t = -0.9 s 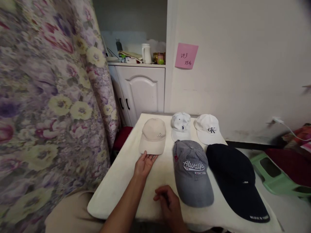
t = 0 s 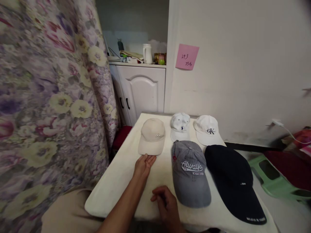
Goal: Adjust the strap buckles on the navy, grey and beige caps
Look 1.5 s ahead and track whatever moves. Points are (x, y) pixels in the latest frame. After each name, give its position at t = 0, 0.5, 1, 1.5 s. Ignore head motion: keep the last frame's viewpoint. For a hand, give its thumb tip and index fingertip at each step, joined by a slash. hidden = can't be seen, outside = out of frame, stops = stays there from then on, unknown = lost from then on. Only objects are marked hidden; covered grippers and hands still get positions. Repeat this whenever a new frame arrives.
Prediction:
left hand: (148, 155)/(147, 153) (149, 155)/(146, 154) (148, 160)/(148, 158) (160, 179)/(161, 179)

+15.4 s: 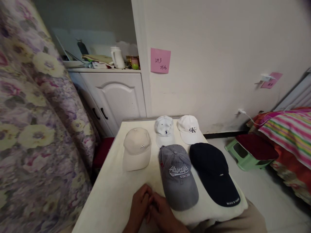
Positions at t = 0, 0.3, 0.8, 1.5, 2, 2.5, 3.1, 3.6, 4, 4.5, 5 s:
left hand: (150, 195)/(150, 200) (151, 195)/(150, 199) (151, 195)/(150, 200) (150, 196)/(151, 200) (150, 196)/(151, 200) (150, 196)/(152, 199) (151, 195)/(152, 200) (160, 172)/(154, 150) (157, 164)/(147, 138) (155, 162)/(142, 137) (151, 161)/(145, 139)
right hand: (150, 211)/(148, 208) (149, 210)/(148, 208) (150, 209)/(148, 208) (152, 210)/(150, 210) (150, 209)/(149, 209) (151, 209)/(150, 209) (154, 203)/(153, 199) (181, 169)/(193, 146) (196, 160)/(209, 134) (199, 157)/(213, 131) (199, 156)/(210, 133)

